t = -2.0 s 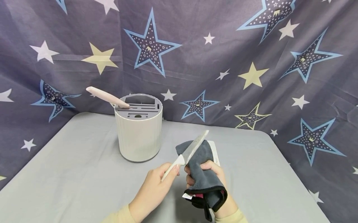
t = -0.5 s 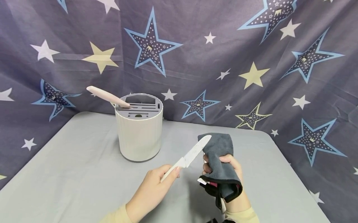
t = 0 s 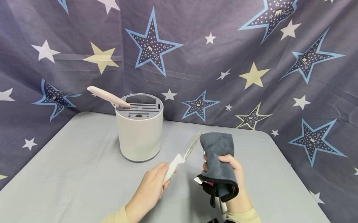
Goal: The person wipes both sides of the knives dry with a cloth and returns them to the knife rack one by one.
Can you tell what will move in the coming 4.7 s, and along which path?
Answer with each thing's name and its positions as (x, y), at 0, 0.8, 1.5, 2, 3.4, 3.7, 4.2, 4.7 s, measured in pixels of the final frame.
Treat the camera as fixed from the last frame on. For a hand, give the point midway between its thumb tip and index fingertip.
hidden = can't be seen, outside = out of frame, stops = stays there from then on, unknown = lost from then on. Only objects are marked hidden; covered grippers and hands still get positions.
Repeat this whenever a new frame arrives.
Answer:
slim white knife: (182, 159) (176, 156) (176, 156) (181, 159) (176, 154) (175, 153) stops
dark gray cloth: (219, 165) (210, 168) (196, 172) (194, 173) (187, 178) (185, 178) (186, 177) (186, 172)
left hand: (167, 167) (168, 165) (171, 165) (176, 166) (174, 161) (173, 159) stops
right hand: (206, 157) (201, 160) (192, 156) (187, 157) (177, 161) (176, 163) (176, 161) (178, 155)

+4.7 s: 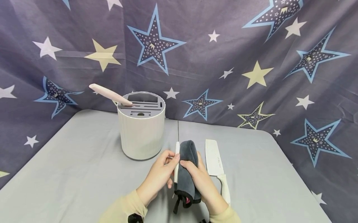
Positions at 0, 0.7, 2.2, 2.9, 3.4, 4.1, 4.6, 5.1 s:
slim white knife: (177, 149) (180, 152) (177, 149) (180, 150) (179, 149) (182, 148) (184, 150) (185, 143)
dark gray cloth: (188, 171) (191, 162) (187, 168) (192, 155) (191, 156) stops
left hand: (176, 156) (179, 158) (175, 155) (178, 156) (176, 154) (177, 153) (180, 155) (180, 148)
right hand: (180, 154) (183, 146) (180, 150) (184, 139) (185, 139) (187, 140) stops

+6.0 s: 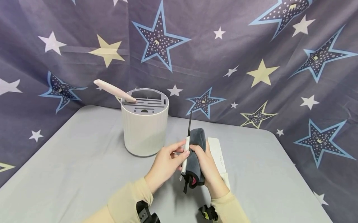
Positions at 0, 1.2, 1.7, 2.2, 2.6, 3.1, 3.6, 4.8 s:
slim white knife: (187, 142) (188, 148) (185, 144) (183, 144) (186, 149) (190, 150) (182, 138) (148, 88)
dark gray cloth: (196, 157) (197, 159) (193, 164) (192, 164) (196, 163) (199, 161) (199, 161) (206, 162)
left hand: (183, 147) (184, 151) (181, 148) (180, 148) (183, 153) (185, 155) (178, 147) (132, 92)
right hand: (190, 140) (191, 143) (187, 148) (185, 148) (188, 147) (194, 145) (198, 144) (207, 144)

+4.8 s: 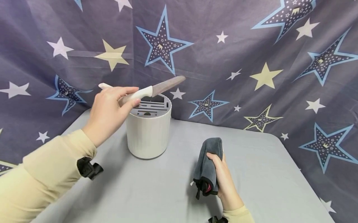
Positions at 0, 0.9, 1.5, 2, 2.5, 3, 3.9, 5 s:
slim white knife: (151, 91) (140, 93) (152, 101) hidden hidden hidden (151, 99) (151, 99)
dark gray cloth: (208, 165) (211, 167) (211, 167) (213, 167) (215, 165) (221, 163) (240, 163) (244, 164)
left hand: (136, 95) (128, 90) (141, 94) (145, 98) (147, 101) (148, 100) (183, 147) (229, 204)
right hand: (210, 147) (213, 148) (213, 149) (215, 149) (218, 148) (223, 146) (241, 144) (240, 148)

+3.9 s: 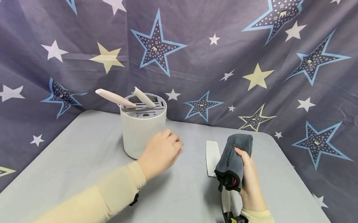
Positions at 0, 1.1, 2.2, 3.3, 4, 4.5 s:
white cleaver: (214, 169) (214, 169) (208, 169) (204, 166) (198, 165) (193, 165)
left hand: (178, 146) (225, 202) (208, 187) (200, 183) (190, 181) (181, 182)

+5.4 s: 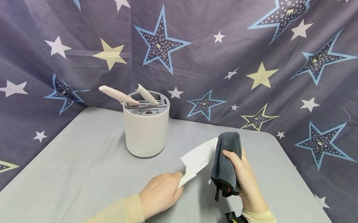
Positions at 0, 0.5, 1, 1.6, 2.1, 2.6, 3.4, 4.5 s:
dark gray cloth: (227, 163) (219, 164) (211, 166) (204, 163) (201, 163) (198, 162) (201, 160) (208, 153)
right hand: (222, 144) (211, 145) (201, 147) (194, 154) (190, 158) (184, 156) (188, 153) (196, 147)

